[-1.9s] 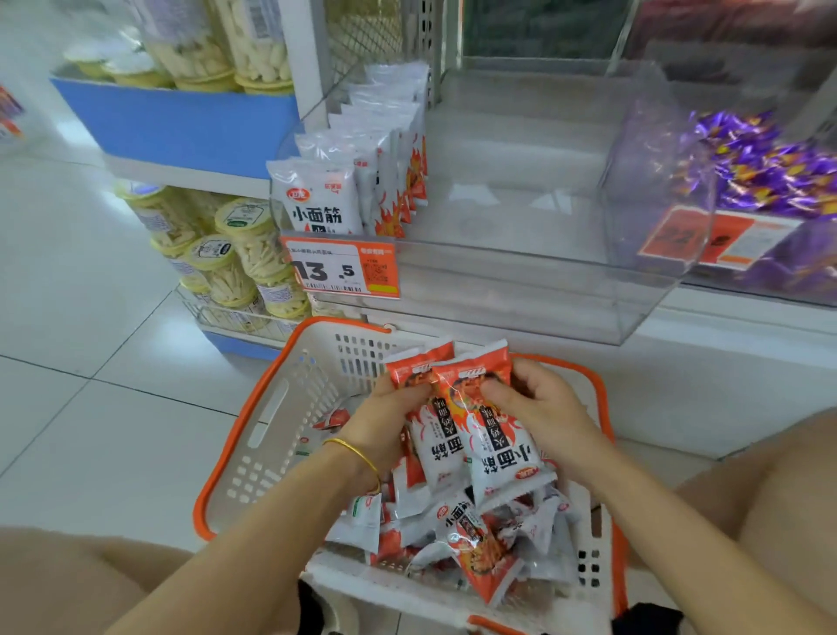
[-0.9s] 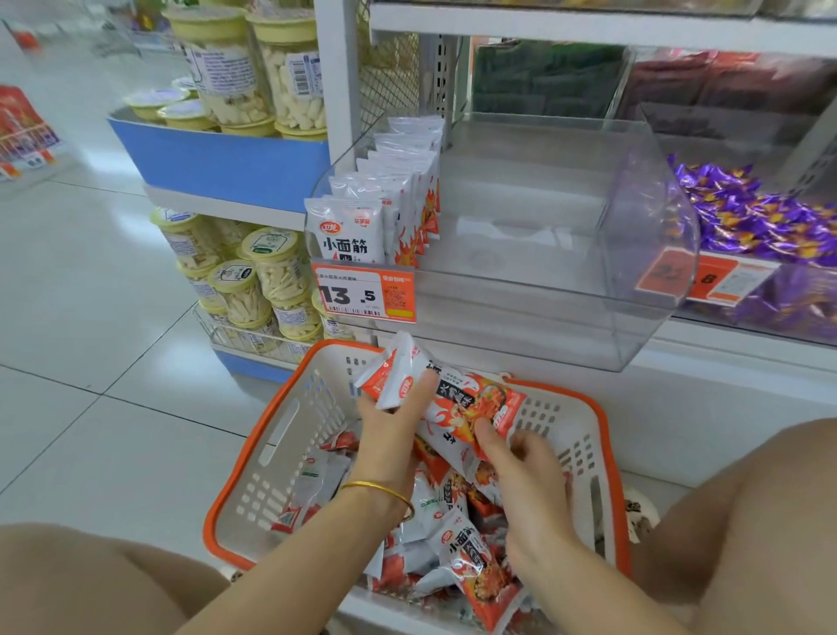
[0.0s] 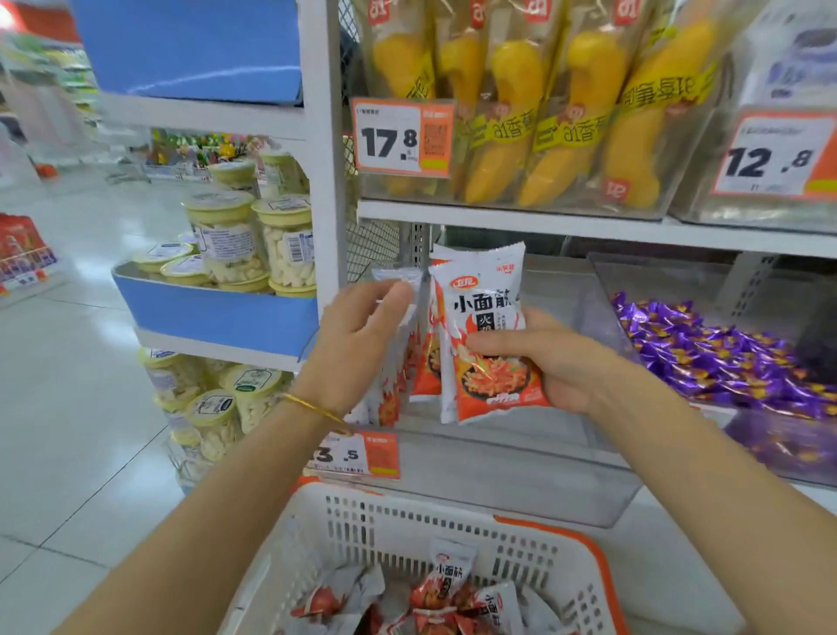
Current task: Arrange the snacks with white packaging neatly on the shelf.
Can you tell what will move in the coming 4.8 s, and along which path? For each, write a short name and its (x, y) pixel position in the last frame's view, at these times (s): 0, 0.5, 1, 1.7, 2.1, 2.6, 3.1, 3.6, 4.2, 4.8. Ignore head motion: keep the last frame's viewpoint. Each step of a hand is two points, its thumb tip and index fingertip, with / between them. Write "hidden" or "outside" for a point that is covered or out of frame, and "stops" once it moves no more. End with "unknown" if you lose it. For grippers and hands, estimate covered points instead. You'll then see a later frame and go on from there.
white and orange snack packet: hidden (420, 301) (428, 307) (453, 298) (453, 298) (453, 298) (453, 298) hidden hidden hidden
white and orange snack packet: (437, 308) (447, 290) (448, 292) (453, 303) (493, 301) (479, 403) (478, 343) (434, 325) (434, 335) (434, 335)
white and orange snack packet: (451, 254) (447, 270) (445, 277) (445, 275) (449, 289) (448, 290) (447, 280) stops
left hand: (411, 288)/(423, 302) (381, 341)/(378, 334) (392, 346)/(387, 334) (433, 307)/(438, 304) (434, 303)/(433, 294) (432, 289)/(435, 280) (431, 272)/(429, 266) (389, 336)/(396, 315) (390, 461)/(406, 441) (398, 602)/(407, 595)
right hand: (470, 356)/(453, 322) (433, 338)/(456, 289) (430, 343)/(456, 304) (465, 303)/(465, 292) (494, 278)/(509, 272) (496, 376)/(478, 343) (475, 354)/(475, 336) (428, 340)/(452, 317) (462, 416)/(469, 388) outside/(501, 622)

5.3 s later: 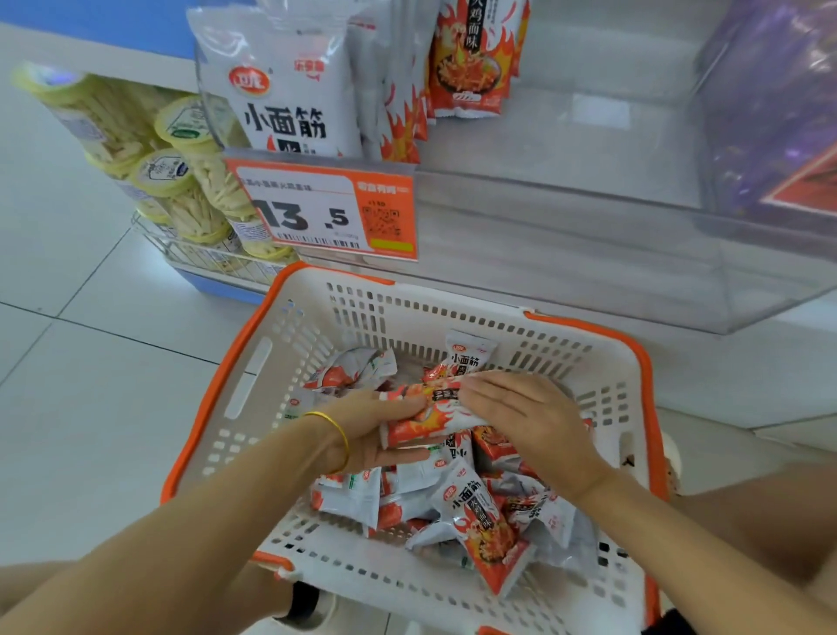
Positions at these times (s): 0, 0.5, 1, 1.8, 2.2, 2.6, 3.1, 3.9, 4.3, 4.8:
white and orange snack packet: (434, 410) (330, 403) (352, 428) (385, 416) (422, 454) hidden outside outside stops
white and orange snack packet: (446, 413) (444, 408) (406, 427) (410, 430) (446, 465) hidden outside outside outside outside
white and orange snack packet: (481, 524) (481, 524) (481, 524) (496, 485) (531, 504) hidden outside (464, 74) (476, 62) (469, 80)
left hand: (429, 401)/(431, 415) (344, 433)/(339, 411) (361, 397)/(386, 423) (422, 405)/(400, 381) (458, 383)/(441, 388) (589, 162)/(554, 263) outside outside outside outside
right hand: (486, 405)/(465, 387) (417, 445)/(437, 431) (437, 397)/(434, 395) (482, 478)/(475, 444) (510, 428)/(488, 385) (683, 313)/(529, 238) outside (409, 89)/(474, 14) (436, 138)/(494, 38) (446, 148)/(516, 71)

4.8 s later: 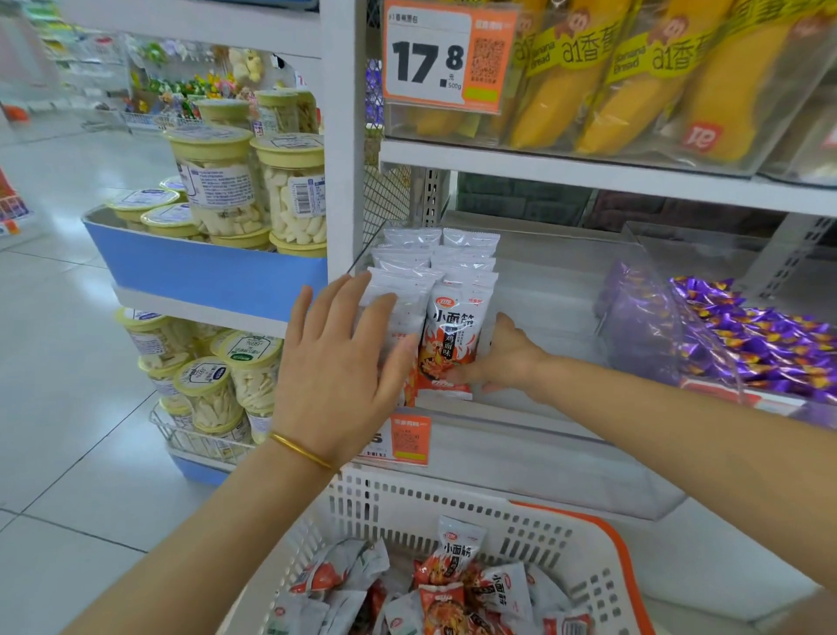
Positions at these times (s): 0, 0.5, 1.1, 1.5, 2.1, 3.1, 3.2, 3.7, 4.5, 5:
white and orange snack packet: hidden (494, 591) (473, 568) (377, 602) (394, 619) (401, 585) (418, 592) (442, 555) (494, 231) (481, 274)
white and orange snack packet: (451, 550) (451, 550) (451, 550) (437, 547) (410, 594) (416, 584) (436, 593) (456, 572) (456, 303) (435, 340)
white and orange snack packet: (445, 610) (445, 610) (445, 610) (445, 610) (462, 634) outside outside outside (509, 331) (486, 351)
left hand: (408, 330)/(387, 304) (410, 578)/(414, 567) (484, 613)/(474, 563) (391, 594)/(386, 598) (418, 579)/(414, 583) (447, 583)/(408, 567) (474, 595)/(431, 568) (501, 592)/(480, 545) (490, 346)/(487, 256) (440, 300)/(435, 285)
right hand: (440, 379)/(481, 327) (506, 581)/(496, 565) (472, 539)/(467, 533) (434, 550)/(448, 554) (441, 555)/(436, 575) outside outside/(513, 605) (490, 584)/(443, 455) (484, 338)/(467, 309) (465, 357)/(464, 310)

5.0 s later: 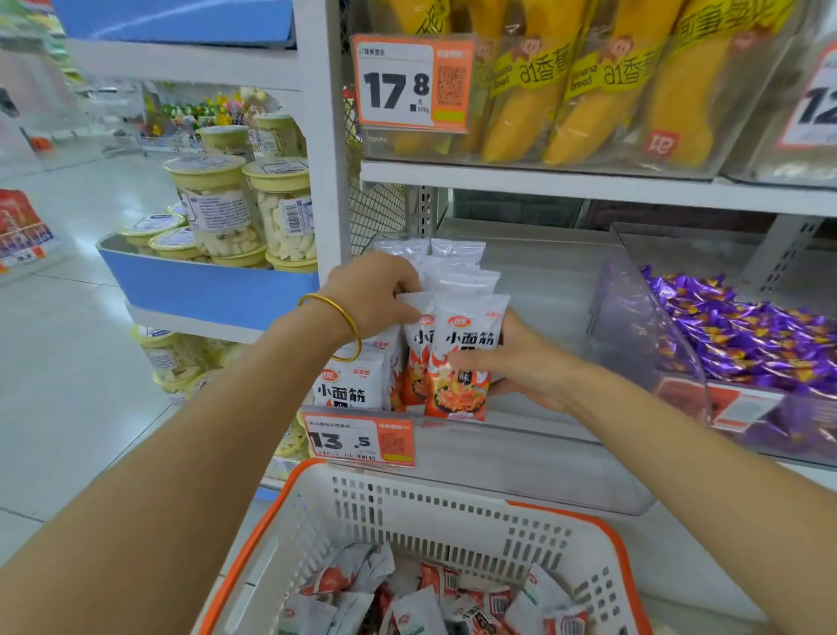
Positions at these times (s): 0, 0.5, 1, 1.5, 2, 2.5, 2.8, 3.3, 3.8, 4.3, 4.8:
white and orange snack packet: (418, 347) (436, 331) hidden hidden hidden hidden hidden hidden hidden hidden hidden
white and orange snack packet: (463, 356) (429, 390) (427, 413) stops
pair of white and orange snack packets: hidden hidden outside (424, 634) (444, 615) outside outside (443, 334) (433, 323) (430, 350) (434, 353)
left hand: (421, 309)/(418, 295) (397, 273)/(409, 268) (369, 592)/(371, 595) outside (442, 556)/(432, 587) outside/(439, 619) (462, 574)/(463, 499) (365, 348)/(372, 322) (401, 337)/(393, 267) (422, 365)/(413, 322) (432, 387)/(422, 327)
right hand: (447, 363)/(446, 318) (414, 409)/(437, 365) (454, 598)/(450, 583) outside/(438, 628) (443, 627)/(447, 600) outside/(439, 568) outside/(437, 592) (418, 344)/(439, 314) (423, 380)/(459, 271) (433, 392)/(440, 305) (443, 378)/(442, 382)

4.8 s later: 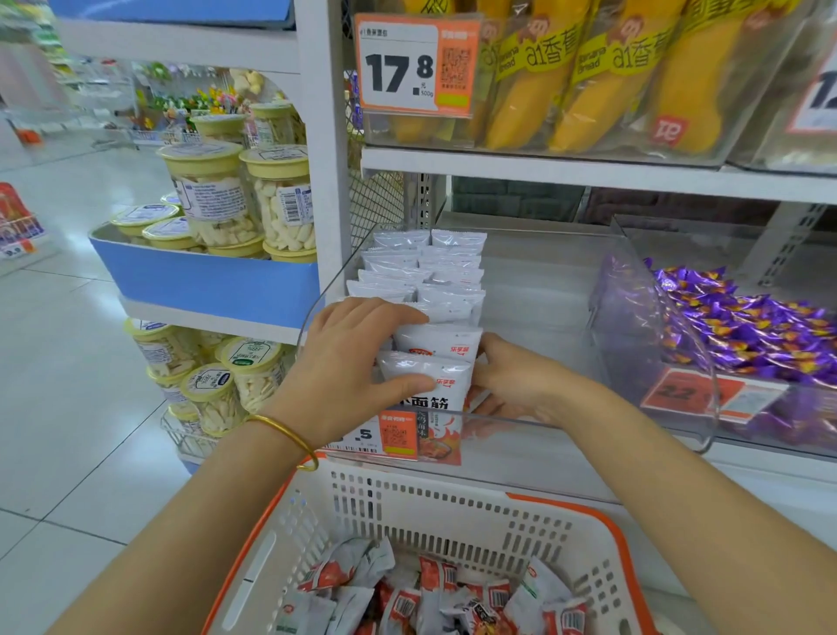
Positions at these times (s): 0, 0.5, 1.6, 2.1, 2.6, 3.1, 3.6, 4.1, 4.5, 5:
white and orange snack packet: hidden hidden (401, 617) outside (415, 600) (407, 611) (398, 615) (370, 605) (414, 605) (483, 600)
white and orange snack packet: hidden hidden hidden (431, 583) (442, 555) (477, 617) (427, 621) (388, 633) (428, 627) (487, 620)
left hand: (436, 376)/(425, 317) (427, 359)/(419, 314) (329, 572)/(345, 565) (346, 570)/(367, 562) (390, 554)/(441, 605) (419, 573)/(420, 541) (426, 553)/(432, 555) (390, 597)/(385, 571) (437, 567)/(422, 560) (442, 535)/(469, 548)
right hand: (446, 369)/(445, 373) (461, 376)/(449, 391) outside/(403, 564) (399, 617)/(416, 600) (430, 600)/(430, 585) (477, 597)/(466, 596) (435, 616)/(422, 593) outside (454, 605)/(460, 631) outside/(456, 580)

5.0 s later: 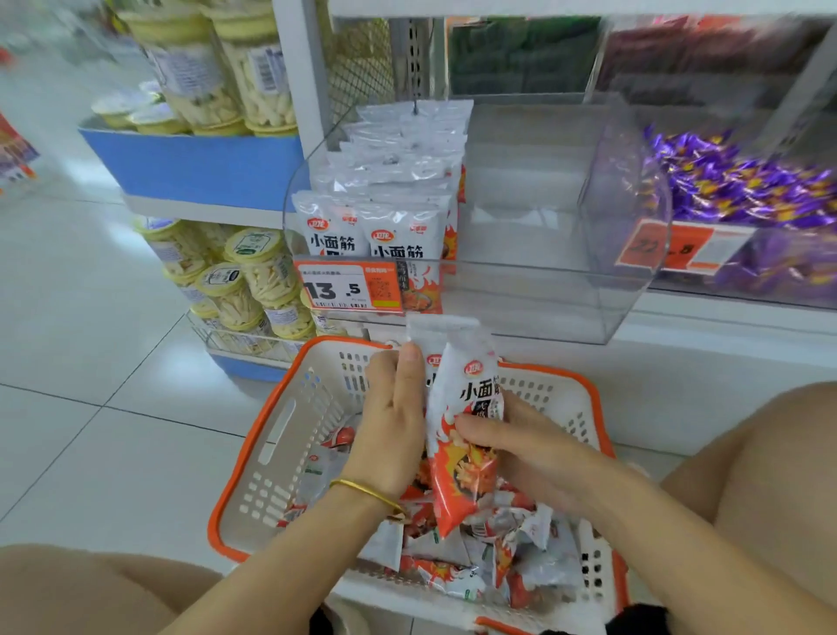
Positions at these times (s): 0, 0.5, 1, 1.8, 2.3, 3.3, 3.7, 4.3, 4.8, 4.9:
white and orange snack packet: (445, 386) (575, 55) (513, 127) (507, 118) (504, 116) hidden hidden hidden hidden hidden
white and orange snack packet: (447, 399) (529, 107) (501, 156) (498, 137) (495, 132) hidden hidden hidden hidden hidden
white and orange snack packet: (464, 432) (539, 119) (491, 192) (492, 178) (491, 184) (474, 200) stops
white and orange snack packet: (486, 440) (486, 440) (486, 440) (486, 440) (486, 440) (478, 448) (468, 451) (422, 409) (391, 434) (390, 435)
white and orange snack packet: (529, 437) (529, 437) (529, 437) (529, 437) (529, 437) hidden hidden (445, 422) stops
left hand: (414, 347)/(439, 361) (415, 120)/(420, 143) (415, 170)/(414, 170) (443, 187)/(436, 185) (443, 188)/(436, 188) (414, 407)/(424, 400) (408, 414)/(416, 413) (432, 434)/(409, 379) (420, 435)/(407, 426) (418, 439)/(403, 424)
right hand: (434, 430)/(430, 389) (512, 111)/(514, 107) (470, 197)/(499, 169) (473, 206)/(515, 154) (467, 188)/(506, 170) (483, 440)/(516, 425) (470, 441)/(481, 431) (447, 395)/(447, 394) (455, 431)/(437, 407) (441, 415)/(439, 413)

